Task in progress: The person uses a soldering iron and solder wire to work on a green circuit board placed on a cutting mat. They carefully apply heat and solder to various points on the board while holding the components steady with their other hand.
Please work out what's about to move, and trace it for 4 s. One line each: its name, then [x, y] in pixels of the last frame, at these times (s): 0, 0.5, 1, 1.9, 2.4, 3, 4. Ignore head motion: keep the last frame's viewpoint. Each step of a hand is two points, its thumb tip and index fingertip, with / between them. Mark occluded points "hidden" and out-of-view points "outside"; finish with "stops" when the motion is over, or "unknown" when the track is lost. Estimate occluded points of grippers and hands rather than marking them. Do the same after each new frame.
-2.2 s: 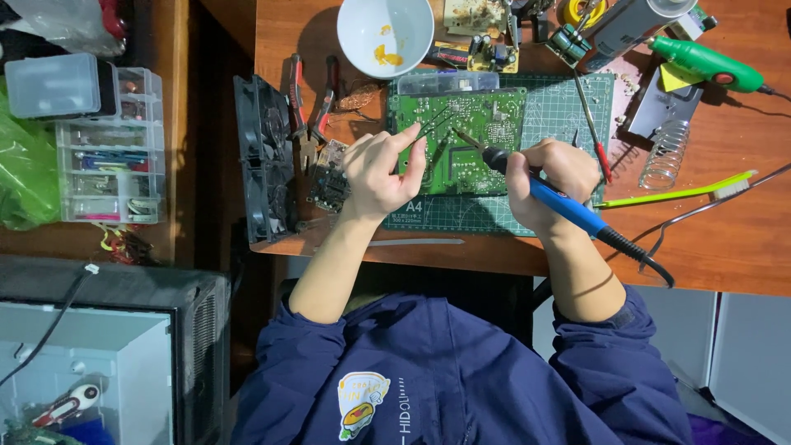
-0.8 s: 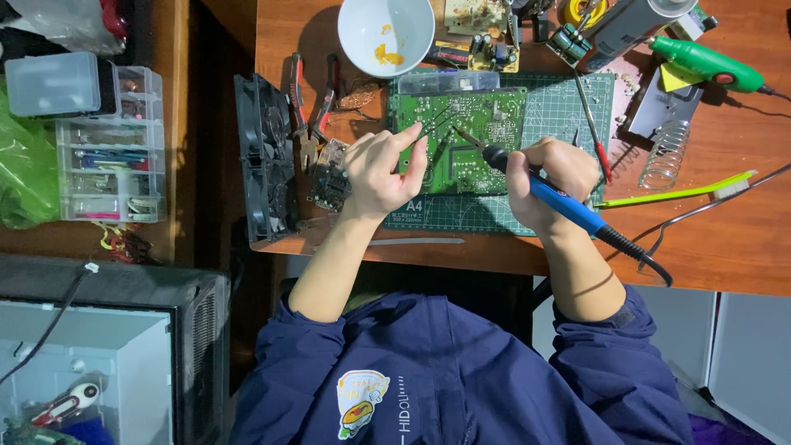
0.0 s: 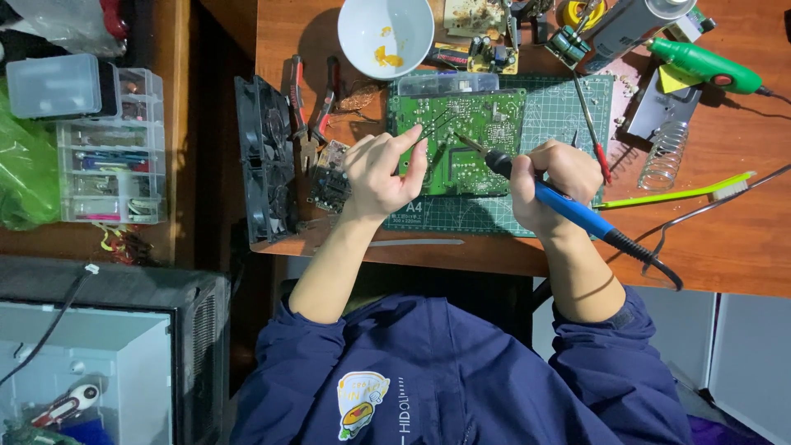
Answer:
thin black tweezers: [426, 130] [427, 130] [427, 129] [427, 131] [429, 136] [421, 141] [422, 145]

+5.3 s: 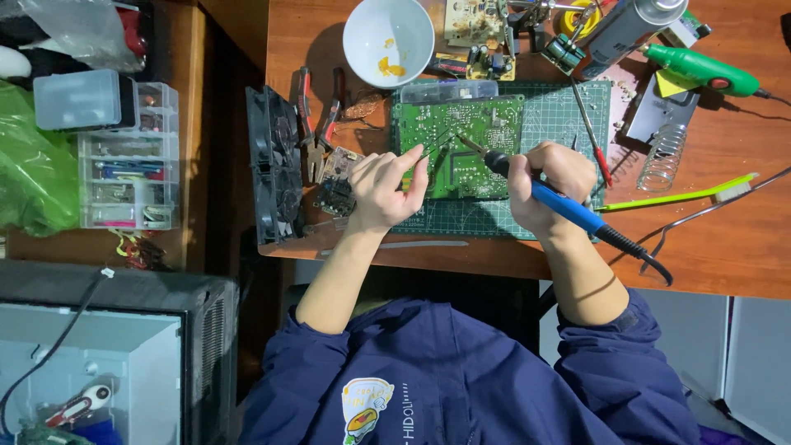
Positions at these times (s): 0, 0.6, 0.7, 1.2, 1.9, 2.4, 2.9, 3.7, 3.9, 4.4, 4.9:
blue soldering iron: [552, 200] [555, 200] [552, 200] [555, 201] [579, 202] [618, 205] [644, 208] [634, 192] [630, 191] [630, 193] [629, 187]
thin black tweezers: [426, 152] [428, 151] [428, 152] [426, 152] [430, 147] [436, 179] [468, 196] [509, 198] [512, 194] [518, 193] [498, 187]
left hand: [426, 158]/[423, 149] [427, 157]/[424, 150] [427, 158]/[423, 150] [427, 158]/[423, 150] [428, 154]/[425, 145] [441, 181]/[443, 171] [470, 203]/[466, 195] [497, 198]/[514, 191] [502, 194]/[518, 188] [501, 194]/[517, 189] [479, 196]/[491, 191]
right hand: [521, 152]/[526, 180] [521, 152]/[525, 178] [519, 152]/[524, 178] [518, 150]/[521, 176] [548, 150]/[543, 178] [588, 147]/[575, 173] [607, 149]/[590, 172] [595, 154]/[571, 163] [594, 150]/[571, 162] stops

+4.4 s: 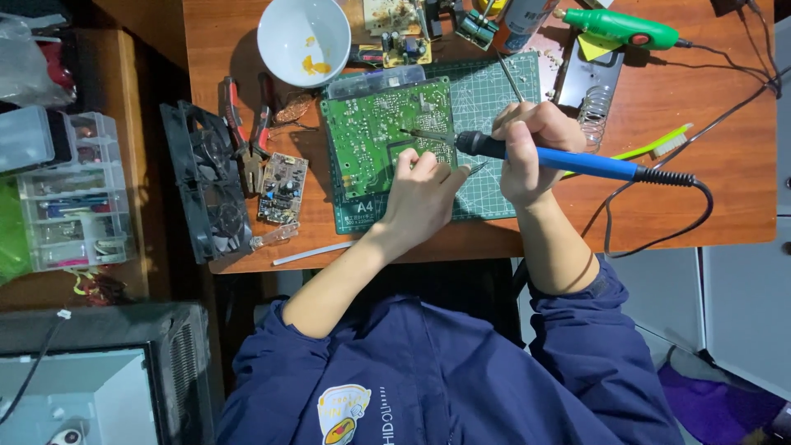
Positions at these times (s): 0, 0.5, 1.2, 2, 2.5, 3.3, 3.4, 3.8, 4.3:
blue soldering iron: [560, 161] [559, 155] [571, 152] [495, 177] [495, 178] [493, 175] stops
thin black tweezers: [466, 176] [441, 172] [352, 155] [357, 162] stops
left hand: [450, 178]/[464, 171] [423, 184]/[436, 178] [345, 164]/[348, 151] [351, 172]/[357, 162] stops
right hand: [517, 121]/[500, 138] [517, 118]/[506, 138] [532, 102]/[526, 122] [449, 131]/[458, 156] [448, 134]/[457, 156] [447, 131]/[457, 155] stops

